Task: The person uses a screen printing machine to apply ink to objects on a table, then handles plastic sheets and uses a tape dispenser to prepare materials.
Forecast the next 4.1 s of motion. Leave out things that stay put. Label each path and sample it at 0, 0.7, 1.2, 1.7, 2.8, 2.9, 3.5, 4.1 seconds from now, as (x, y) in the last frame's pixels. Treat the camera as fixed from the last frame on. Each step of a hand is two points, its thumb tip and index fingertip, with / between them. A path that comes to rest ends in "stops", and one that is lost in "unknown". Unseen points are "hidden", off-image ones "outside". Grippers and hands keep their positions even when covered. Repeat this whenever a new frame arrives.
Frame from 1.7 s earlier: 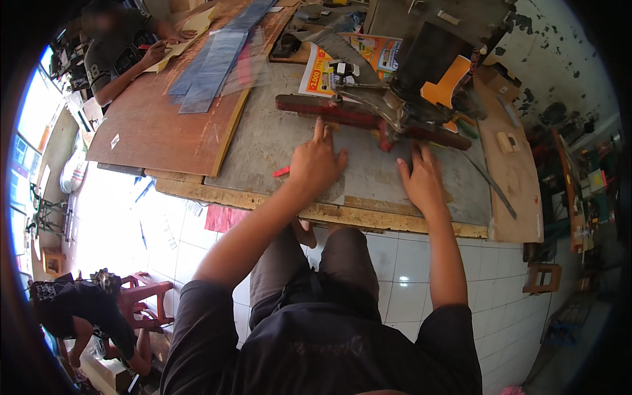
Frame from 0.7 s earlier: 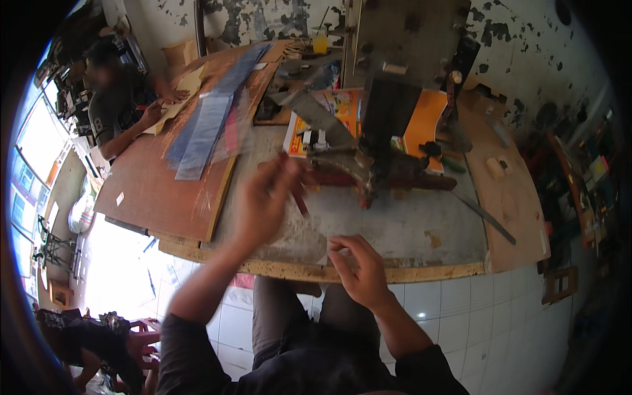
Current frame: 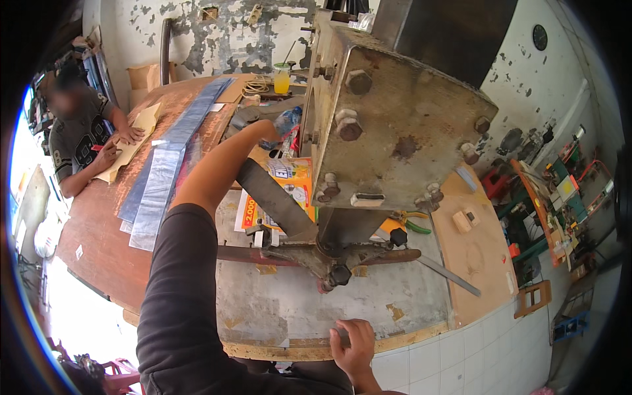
left hand: (273, 136)/(257, 132) (255, 137)/(241, 126) (161, 136)/(167, 125) (277, 365)/(275, 361) (281, 358)/(276, 353) (281, 358)/(277, 353) (275, 355)/(272, 349) (278, 336)/(277, 327)
right hand: (329, 332)/(335, 324) (328, 331)/(333, 326) (318, 334)/(325, 329) (318, 331)/(324, 330) (322, 330)/(326, 328) stops

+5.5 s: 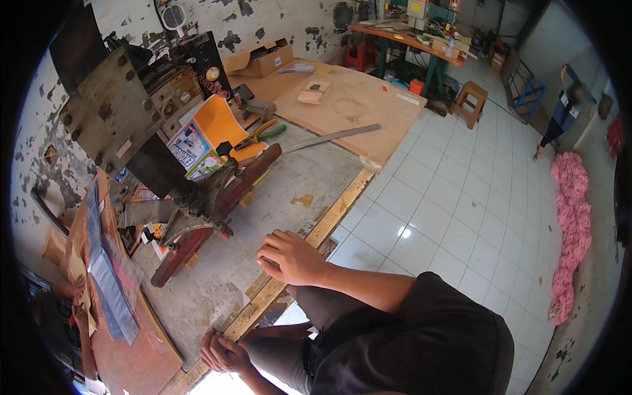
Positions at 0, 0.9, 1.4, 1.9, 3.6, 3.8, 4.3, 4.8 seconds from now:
long metal ruler: (311, 142) (311, 142) (311, 142) (311, 142) (298, 147) (306, 146) (354, 139) (406, 122)
right hand: (264, 262)/(266, 258) (425, 102)/(436, 89) (377, 120)/(393, 116) (373, 124)/(392, 116) (368, 135)/(366, 128) (383, 138)/(381, 133) (441, 151)/(440, 143) (457, 172)/(461, 170)

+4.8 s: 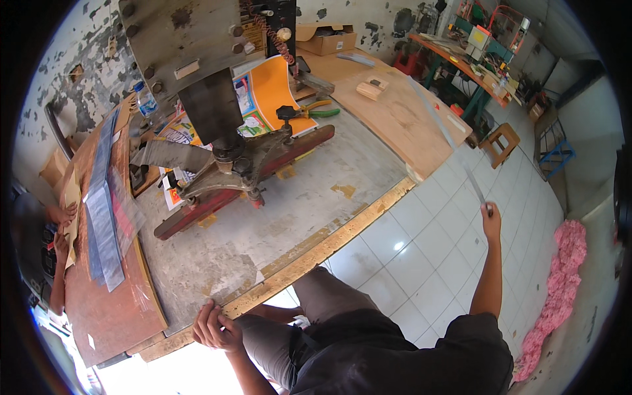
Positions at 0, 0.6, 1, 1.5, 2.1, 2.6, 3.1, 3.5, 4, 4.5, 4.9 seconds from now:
long metal ruler: (452, 144) (398, 89) (399, 88) (398, 86) (406, 94) (404, 96) (402, 96) (401, 92) (401, 90) (401, 91) (396, 87)
pinkish-red cloth: hidden hidden hidden hidden (212, 339) (212, 339) (212, 339) (212, 339) (212, 339) (236, 348) (248, 357)
left hand: (215, 315)/(216, 310) (215, 313)/(215, 307) (217, 313)/(216, 307) (219, 312)/(219, 305) (242, 327)/(228, 320) (284, 373)/(284, 372) (291, 376)/(293, 375) (292, 371)/(295, 374) (290, 363)/(293, 366) (248, 354)/(247, 358) (256, 327)/(258, 333)
right hand: (482, 207)/(486, 206) (422, 124)/(428, 120) (422, 124)/(427, 120) (423, 124)/(428, 120) (424, 117)/(430, 112) (417, 114)/(423, 110) stops

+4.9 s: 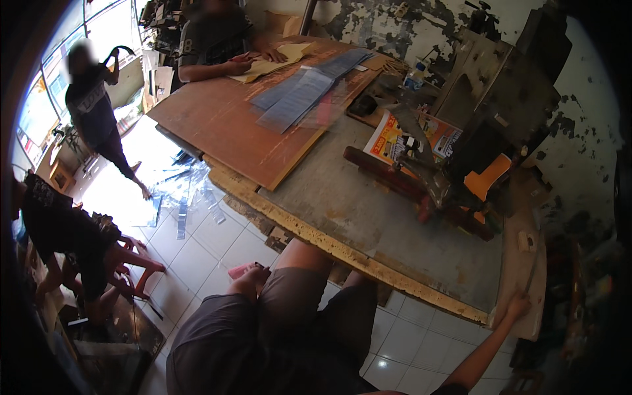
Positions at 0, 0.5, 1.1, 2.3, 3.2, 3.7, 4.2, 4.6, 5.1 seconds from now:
long metal ruler: (534, 259) (535, 262) (536, 261) (539, 259) (533, 272) stops
pinkish-red cloth: (243, 272) (250, 250) (211, 216) (162, 149) (326, 273) (282, 279) (209, 280) (221, 281) (234, 281)
left hand: (272, 268)/(265, 272) (266, 253)/(266, 262) (187, 211)/(176, 207) (130, 29)/(146, 19) (273, 231)/(275, 201) (252, 279)/(246, 249) (203, 269)/(197, 263) (221, 319)/(214, 318) (234, 271)/(227, 266)
right hand: (523, 290)/(527, 294) (520, 298)/(525, 300) (519, 293)/(523, 295) (530, 291)/(536, 292) (323, 272)/(326, 234) (254, 296)/(242, 256) (379, 291)/(384, 280) (432, 309)/(456, 303) (438, 318)/(454, 308)

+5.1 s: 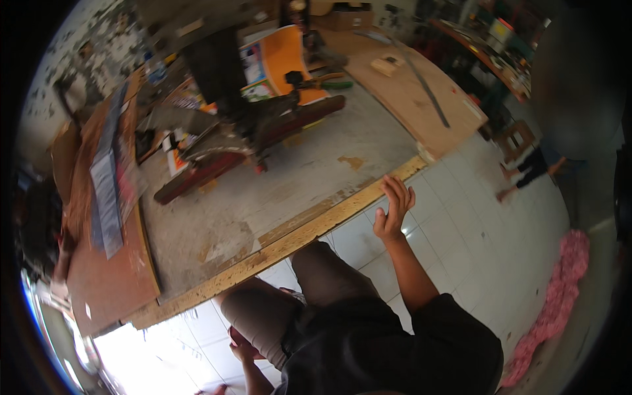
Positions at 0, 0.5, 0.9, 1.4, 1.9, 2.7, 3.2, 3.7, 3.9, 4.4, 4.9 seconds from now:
pinkish-red cloth: (247, 346) (246, 348) (246, 350) (253, 351) (255, 361) (231, 352) (89, 314) (100, 292) (99, 295) (96, 304) (103, 297)
red tape dispenser: hidden (529, 94) (529, 94) (468, 99) (468, 104) (442, 159) (399, 172) (335, 222) (315, 231) (306, 242) (295, 251)
left hand: (241, 336)/(235, 338) (253, 339)/(251, 343) (251, 340)/(243, 345) (254, 347)/(243, 348) (251, 360)/(240, 357) (226, 359)/(219, 356) (103, 320)/(89, 304) (100, 299)/(84, 294) (106, 298)/(78, 295) (104, 295)/(71, 302) (102, 277)/(80, 274)
right hand: (379, 206)/(383, 184) (477, 162)/(480, 158) (492, 135)/(507, 121) (465, 111)/(466, 91) (474, 116)/(474, 99) (458, 166)/(449, 153) (415, 187)/(407, 163) (358, 235)/(355, 205) (341, 249)/(339, 215) (333, 261)/(332, 226) (324, 267)/(320, 229)

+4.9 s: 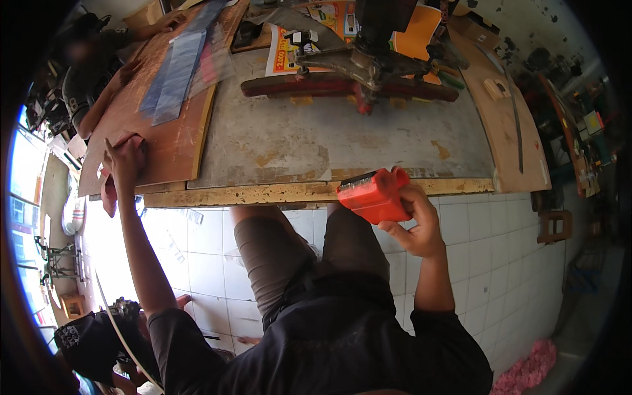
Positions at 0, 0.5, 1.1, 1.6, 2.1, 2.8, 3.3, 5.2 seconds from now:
red tape dispenser: (375, 197) (373, 200) (351, 219) (367, 214) (383, 197) (492, 150) stops
piece of clear tape: hidden hidden hidden (326, 187) (332, 182) (341, 175) (375, 174) (397, 97)
left hand: (134, 144)/(112, 133) (200, 153)/(189, 126) (328, 200)/(324, 193) (316, 176)/(312, 177) (341, 200)/(341, 199) (327, 172)/(327, 169) (353, 170)/(347, 139) (407, 139)/(389, 101)
right hand: (378, 228)/(392, 192) (375, 234)/(390, 200) (359, 253)/(370, 215) (383, 232)/(383, 201) (392, 203)/(402, 185) (411, 170)/(423, 136) (381, 180)/(382, 173) (402, 95)/(406, 96)

